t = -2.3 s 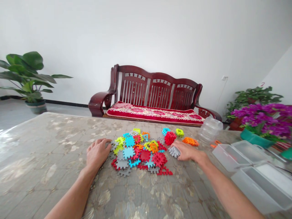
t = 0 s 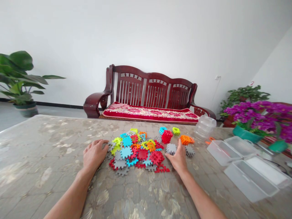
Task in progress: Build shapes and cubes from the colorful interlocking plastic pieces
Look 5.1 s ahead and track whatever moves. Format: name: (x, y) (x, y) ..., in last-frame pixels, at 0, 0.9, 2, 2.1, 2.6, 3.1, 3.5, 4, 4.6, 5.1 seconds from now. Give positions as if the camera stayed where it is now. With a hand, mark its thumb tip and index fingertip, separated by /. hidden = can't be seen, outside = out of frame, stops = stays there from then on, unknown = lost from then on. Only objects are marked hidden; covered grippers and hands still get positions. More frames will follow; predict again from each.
light gray solid gear tile: (120, 164) (120, 164) (119, 166) (117, 165) (141, 145) (147, 155) (147, 157) (147, 156) (175, 145) (175, 146)
light gray solid gear tile: (119, 156) (119, 156) hidden hidden (141, 143) (147, 144) stops
right hand: (167, 152)/(179, 139) (172, 151)/(180, 139) (116, 174)/(114, 161) (115, 172)/(114, 163) (144, 146)/(139, 142) (151, 158)/(150, 148) (154, 162)/(149, 150) (150, 159)/(149, 147) (175, 147)/(179, 139) (174, 148)/(179, 139)

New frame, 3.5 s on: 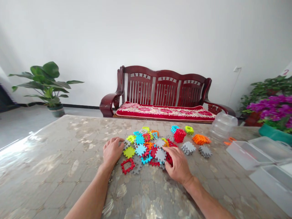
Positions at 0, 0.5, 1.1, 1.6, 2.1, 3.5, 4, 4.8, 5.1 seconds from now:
light gray solid gear tile: (161, 155) (161, 154) (189, 145) (189, 145) (190, 145) hidden hidden hidden hidden
light gray solid gear tile: (159, 143) (159, 143) (159, 143) (159, 143) (160, 143) (181, 141) (190, 144) stops
red solid gear tile: (154, 152) (154, 152) (154, 152) (154, 152) (154, 152) (154, 152) (154, 152) (155, 154) (165, 145)
right hand: (168, 161)/(162, 148) (163, 158)/(162, 146) (189, 147)/(193, 138) (188, 147)/(193, 138) (167, 150)/(160, 139) (180, 145)/(183, 136) (190, 145)/(194, 137) (156, 158)/(153, 149) (167, 147)/(165, 140)

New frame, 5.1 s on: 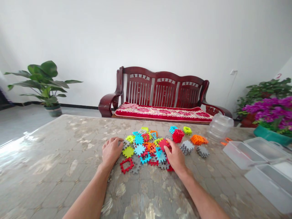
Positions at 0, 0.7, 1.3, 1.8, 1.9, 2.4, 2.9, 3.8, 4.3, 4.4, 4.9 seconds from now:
gray square frame piece: (136, 167) (136, 167) (136, 167) (136, 169) (135, 169) (139, 174) (147, 165) (155, 151) (169, 143) (170, 144) (169, 146)
right hand: (166, 147)/(164, 140) (154, 161)/(152, 152) (152, 162)/(148, 155) (137, 184)/(133, 172) (138, 184)/(135, 176) (139, 182)/(140, 174) (151, 157)/(151, 163) (158, 155)/(154, 148) (172, 143)/(170, 140) (174, 144)/(172, 139) (171, 151)/(169, 140)

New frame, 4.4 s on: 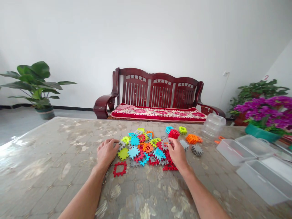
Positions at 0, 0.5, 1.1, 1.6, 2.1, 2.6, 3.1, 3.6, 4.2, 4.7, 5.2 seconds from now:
gray square frame piece: (166, 144) (165, 146) (179, 134) (198, 147) (197, 147) (197, 146) (196, 147) (196, 147) stops
right hand: (169, 144)/(168, 139) (167, 151)/(164, 140) (177, 138)/(180, 131) (196, 147)/(202, 144) (194, 148)/(201, 145) (194, 147)/(201, 145) (193, 149)/(199, 144) (193, 149)/(197, 144) (208, 145)/(207, 142) (165, 157)/(163, 150) (163, 164)/(160, 148)

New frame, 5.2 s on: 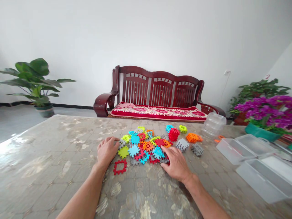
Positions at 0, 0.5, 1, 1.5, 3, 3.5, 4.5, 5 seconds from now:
gray square frame piece: (163, 160) (164, 155) (165, 151) (165, 151) (198, 141) (199, 146) stops
red square frame piece: (154, 159) (155, 155) (154, 150) (151, 157) (150, 166) stops
right hand: (163, 163)/(160, 147) (163, 154)/(160, 150) (163, 152)/(159, 148) (168, 148)/(163, 146) (195, 142)/(203, 135) (198, 149)/(203, 139) (157, 156)/(154, 143) (161, 156)/(156, 150)

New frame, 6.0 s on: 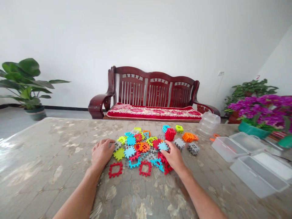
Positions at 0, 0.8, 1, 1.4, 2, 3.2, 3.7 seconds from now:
light blue solid gear tile: (163, 147) (162, 148) (163, 147) (164, 146) (171, 126) hidden hidden
right hand: (163, 150)/(164, 141) (162, 152)/(162, 141) (163, 152)/(162, 141) (163, 151)/(162, 141) (168, 129)/(170, 121) (165, 126)/(166, 124) unknown

